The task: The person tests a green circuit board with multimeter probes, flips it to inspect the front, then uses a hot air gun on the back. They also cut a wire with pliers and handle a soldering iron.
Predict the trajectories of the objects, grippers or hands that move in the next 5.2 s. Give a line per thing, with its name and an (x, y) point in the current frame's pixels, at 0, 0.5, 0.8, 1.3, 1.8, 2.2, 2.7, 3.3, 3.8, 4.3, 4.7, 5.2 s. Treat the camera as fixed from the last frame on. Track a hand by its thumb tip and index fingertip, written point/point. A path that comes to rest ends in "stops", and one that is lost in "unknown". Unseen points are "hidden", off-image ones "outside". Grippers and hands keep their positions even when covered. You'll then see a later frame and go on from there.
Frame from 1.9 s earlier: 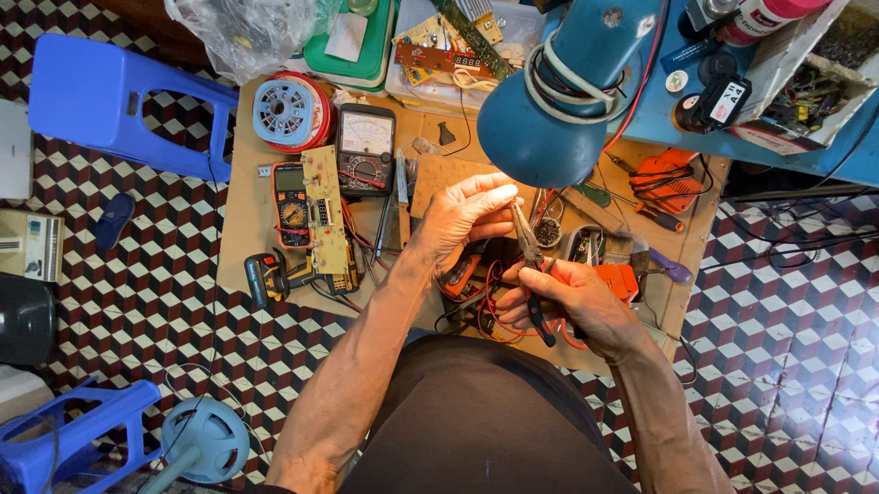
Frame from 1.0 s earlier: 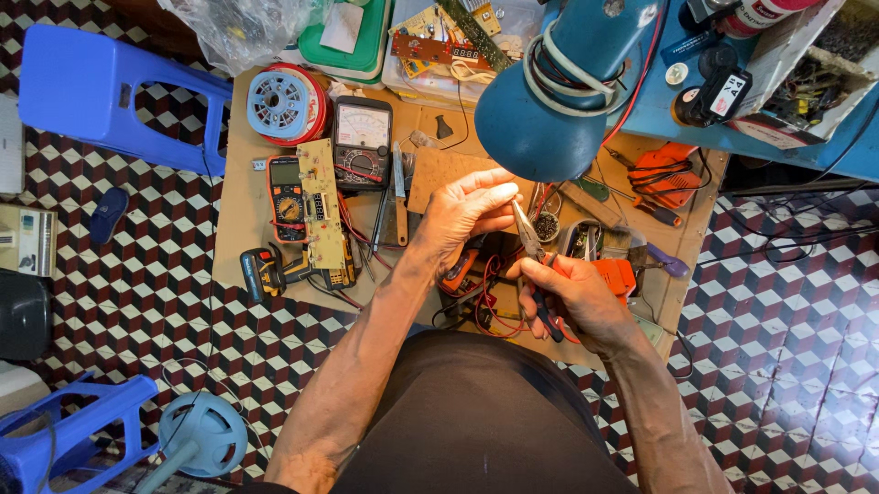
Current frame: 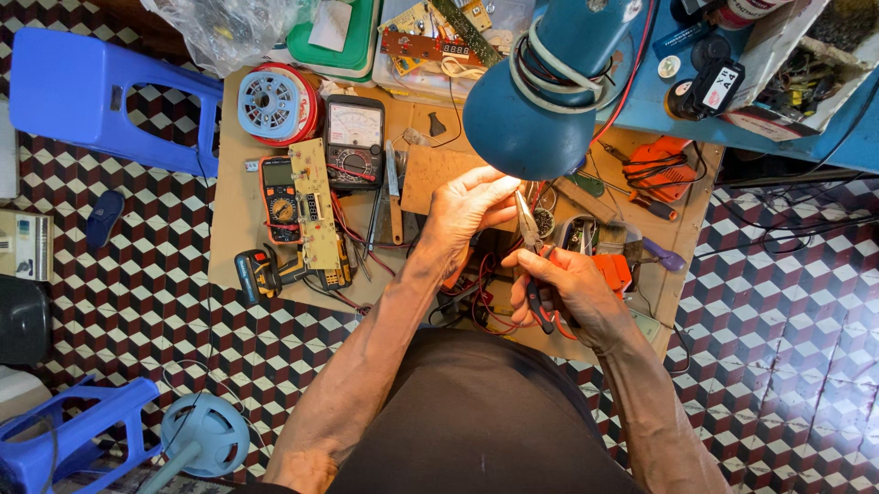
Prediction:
left hand: (509, 180)/(518, 174) (512, 179)/(519, 173) (501, 180)/(523, 182) (505, 183)/(524, 179) (506, 184)/(526, 181) (506, 186)/(523, 182) (504, 185)/(522, 182) (505, 183)/(520, 185) (507, 188)/(521, 190) (506, 191)/(522, 195) stops

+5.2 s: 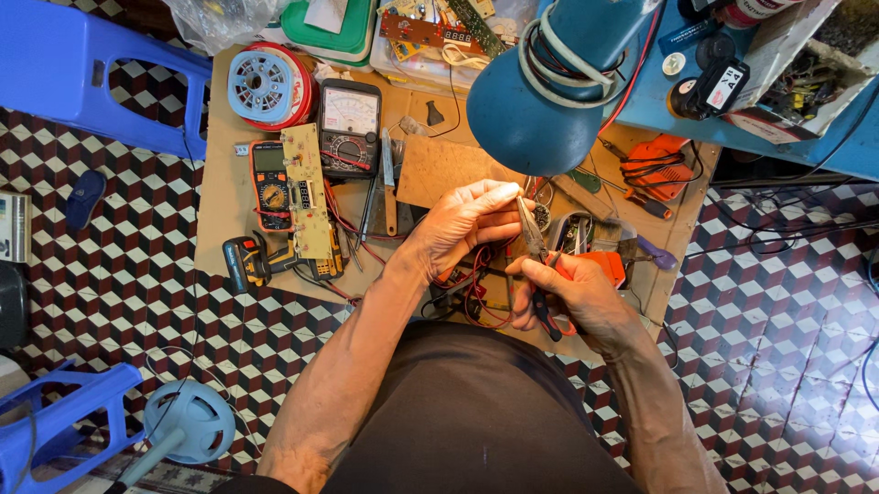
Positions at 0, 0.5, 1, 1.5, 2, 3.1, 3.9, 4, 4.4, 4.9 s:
needle-nose pliers with red and black handles: (538, 255) (539, 252) (531, 255) (525, 246) (525, 247) (510, 255) (511, 304) (511, 308) (509, 264) (511, 277)
left hand: (506, 187)/(520, 194) (507, 184)/(521, 190) (498, 182)/(518, 182) (500, 182)/(518, 179) (501, 188)/(526, 187) (493, 198)/(514, 199) (322, 269)/(327, 264) (318, 271)/(324, 265) (318, 271)/(326, 266) (310, 293)/(320, 289)
right hand: (530, 262)/(513, 274) (533, 257)/(514, 270) (526, 263)/(500, 267) (521, 250)/(497, 259) (518, 251)/(499, 262) (527, 262)/(491, 269) (500, 330)/(505, 307) (502, 325)/(517, 305) (472, 290)/(489, 272) (380, 268)/(373, 246)

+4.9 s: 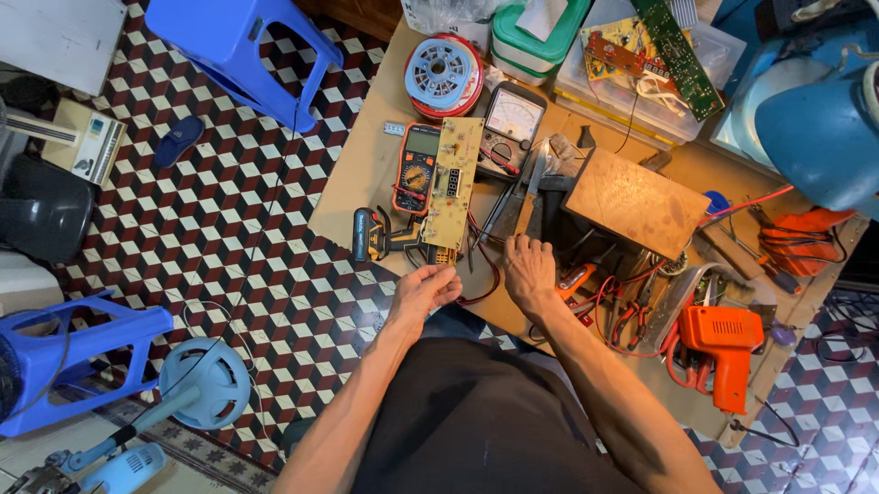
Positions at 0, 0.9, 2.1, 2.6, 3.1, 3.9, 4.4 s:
black multimeter probe: hidden hidden hidden outside (815, 369) (721, 278) (701, 277)
red multimeter probe: hidden hidden hidden (863, 469) (808, 396) (748, 317) (723, 315)
left hand: (449, 270)/(452, 270) (522, 284)/(525, 278) (497, 269)/(501, 261) (497, 252)/(500, 243) (516, 274)/(515, 265) (686, 204)/(684, 202) (701, 207)/(703, 202)
right hand: (514, 264)/(512, 241) (526, 328)/(522, 324) (711, 350)/(675, 323) outside outside (731, 329)/(702, 305) (711, 327)/(689, 301)

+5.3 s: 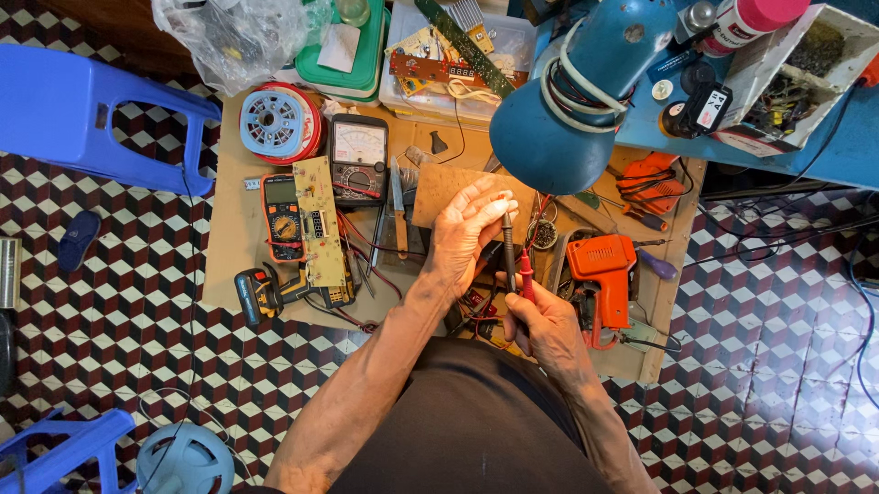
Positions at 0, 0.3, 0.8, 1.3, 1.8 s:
black multimeter probe: (508, 257) (498, 253) (476, 263) (420, 271) (458, 193)
red multimeter probe: (526, 277) (509, 275) (526, 212) (625, 234) (561, 182)
left hand: (498, 205)/(492, 182) (489, 205)/(486, 188) (498, 228)/(497, 210) (423, 227)/(429, 228) (481, 178)/(471, 178)
right hand: (515, 294)/(501, 278) (504, 290)/(493, 288) (508, 220)/(509, 221) (599, 238)/(595, 237) (558, 180)/(561, 173)

